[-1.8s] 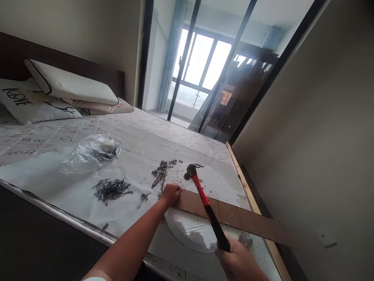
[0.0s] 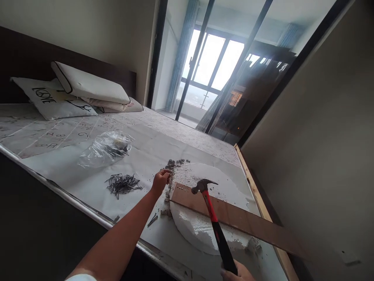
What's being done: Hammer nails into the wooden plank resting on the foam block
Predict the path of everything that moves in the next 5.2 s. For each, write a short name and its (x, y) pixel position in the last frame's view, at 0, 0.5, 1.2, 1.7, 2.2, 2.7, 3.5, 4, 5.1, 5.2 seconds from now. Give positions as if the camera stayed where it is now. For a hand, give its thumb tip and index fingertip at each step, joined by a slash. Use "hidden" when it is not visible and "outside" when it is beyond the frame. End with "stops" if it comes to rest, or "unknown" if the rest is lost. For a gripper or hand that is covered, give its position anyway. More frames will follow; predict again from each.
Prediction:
claw hammer with red and black handle: (219, 221) (220, 233) (219, 230) (220, 231) (222, 229) (224, 228) (227, 220) (226, 199) stops
small dark metal nail: hidden hidden hidden (181, 182) (193, 183) (195, 184) (193, 186) stops
left hand: (168, 175)/(171, 174) (155, 214)/(151, 214) (152, 207)/(154, 206) (184, 185)/(182, 184) (194, 184)/(193, 184) (195, 185)/(195, 186) (193, 186)/(194, 186) (192, 187)/(194, 188) stops

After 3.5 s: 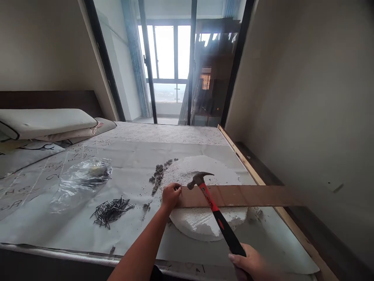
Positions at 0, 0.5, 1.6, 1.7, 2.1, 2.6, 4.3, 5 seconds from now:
claw hammer with red and black handle: (216, 210) (206, 192) (207, 192) (207, 193) (201, 208) hidden (224, 224) (224, 220)
left hand: (180, 188)/(182, 187) (179, 189)/(182, 190) (179, 192)/(181, 192) (179, 192)/(181, 192) (179, 193)/(180, 194) (178, 193)/(180, 192) (153, 235)/(151, 234) (175, 186)/(174, 187)
right hand: (226, 255)/(235, 262) (220, 237)/(230, 240) (226, 238)/(231, 239) (227, 240)/(231, 240) (228, 244)/(231, 244) unknown

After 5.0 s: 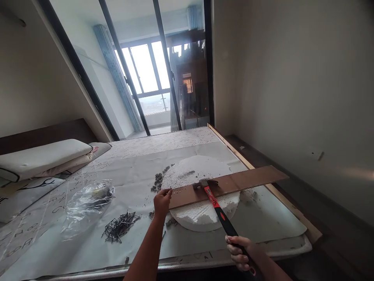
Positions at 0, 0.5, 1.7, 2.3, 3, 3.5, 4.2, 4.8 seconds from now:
claw hammer with red and black handle: (218, 208) (217, 207) (201, 191) (201, 197) (199, 203) (218, 209) (219, 213) (220, 212)
small dark metal nail: (171, 190) (180, 187) (181, 190) (181, 191) (166, 188) hidden hidden hidden
left hand: (172, 190)/(172, 191) (181, 187)/(182, 188) (181, 191)/(183, 192) (182, 192)/(184, 194) (169, 189)/(171, 186) (157, 220)/(155, 224) (162, 235)/(158, 238) (162, 227)/(163, 227)
right hand: (230, 238)/(233, 245) (231, 237)/(234, 244) (219, 225)/(223, 224) (221, 231)/(225, 230) (223, 232)/(224, 230) (233, 240)/(239, 247) (235, 243)/(236, 250) (236, 245)/(237, 250)

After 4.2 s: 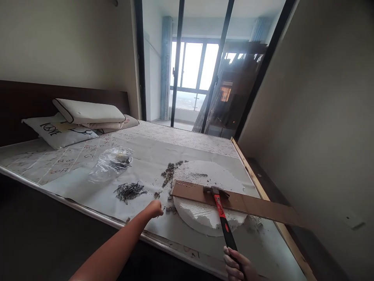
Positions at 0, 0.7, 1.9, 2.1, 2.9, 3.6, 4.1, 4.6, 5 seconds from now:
claw hammer with red and black handle: (223, 217) (223, 217) (222, 213) (223, 212) (223, 213) (223, 211) (222, 192) (217, 192) (215, 192)
left hand: (163, 211)/(159, 211) (164, 205)/(165, 205) (193, 180)/(194, 182) (195, 181)/(196, 182) (195, 183)/(196, 183) stops
right hand: (231, 249)/(228, 256) (230, 251)/(228, 256) (230, 246)/(230, 253) (231, 245)/(231, 254) (233, 246)/(233, 255) (233, 243)/(231, 251) (229, 227)/(236, 230) (228, 227)/(232, 228) (231, 228)/(232, 225)

